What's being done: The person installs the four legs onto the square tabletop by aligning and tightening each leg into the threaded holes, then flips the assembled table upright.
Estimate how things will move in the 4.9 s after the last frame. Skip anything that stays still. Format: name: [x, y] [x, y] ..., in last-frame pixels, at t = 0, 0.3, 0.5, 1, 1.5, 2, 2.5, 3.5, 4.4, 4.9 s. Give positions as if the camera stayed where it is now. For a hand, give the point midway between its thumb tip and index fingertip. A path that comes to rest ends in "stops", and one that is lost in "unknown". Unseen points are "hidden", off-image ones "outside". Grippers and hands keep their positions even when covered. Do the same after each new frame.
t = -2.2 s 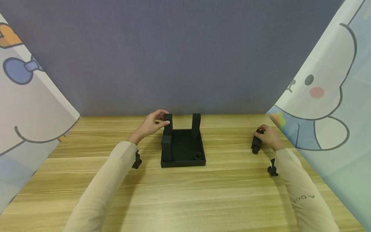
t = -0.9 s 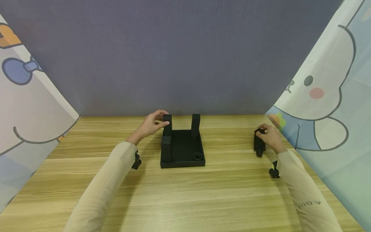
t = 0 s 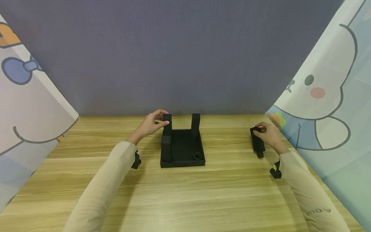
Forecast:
black square table leg: [257, 142] [257, 142] [258, 141] [258, 138] [255, 134] [251, 132] [247, 132] [234, 134] [218, 137] [208, 139]
right hand: [258, 129] [257, 129] [258, 128] [260, 126] [259, 123] [257, 122] [251, 123] [237, 126] [220, 130] [210, 133]

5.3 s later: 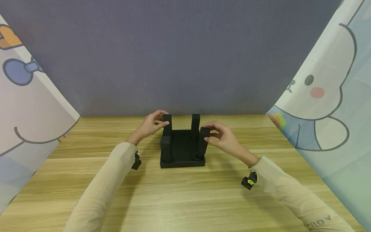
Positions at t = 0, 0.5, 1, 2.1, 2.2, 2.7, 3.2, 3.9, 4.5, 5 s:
right hand: [203, 134] [200, 138] [199, 140] stops

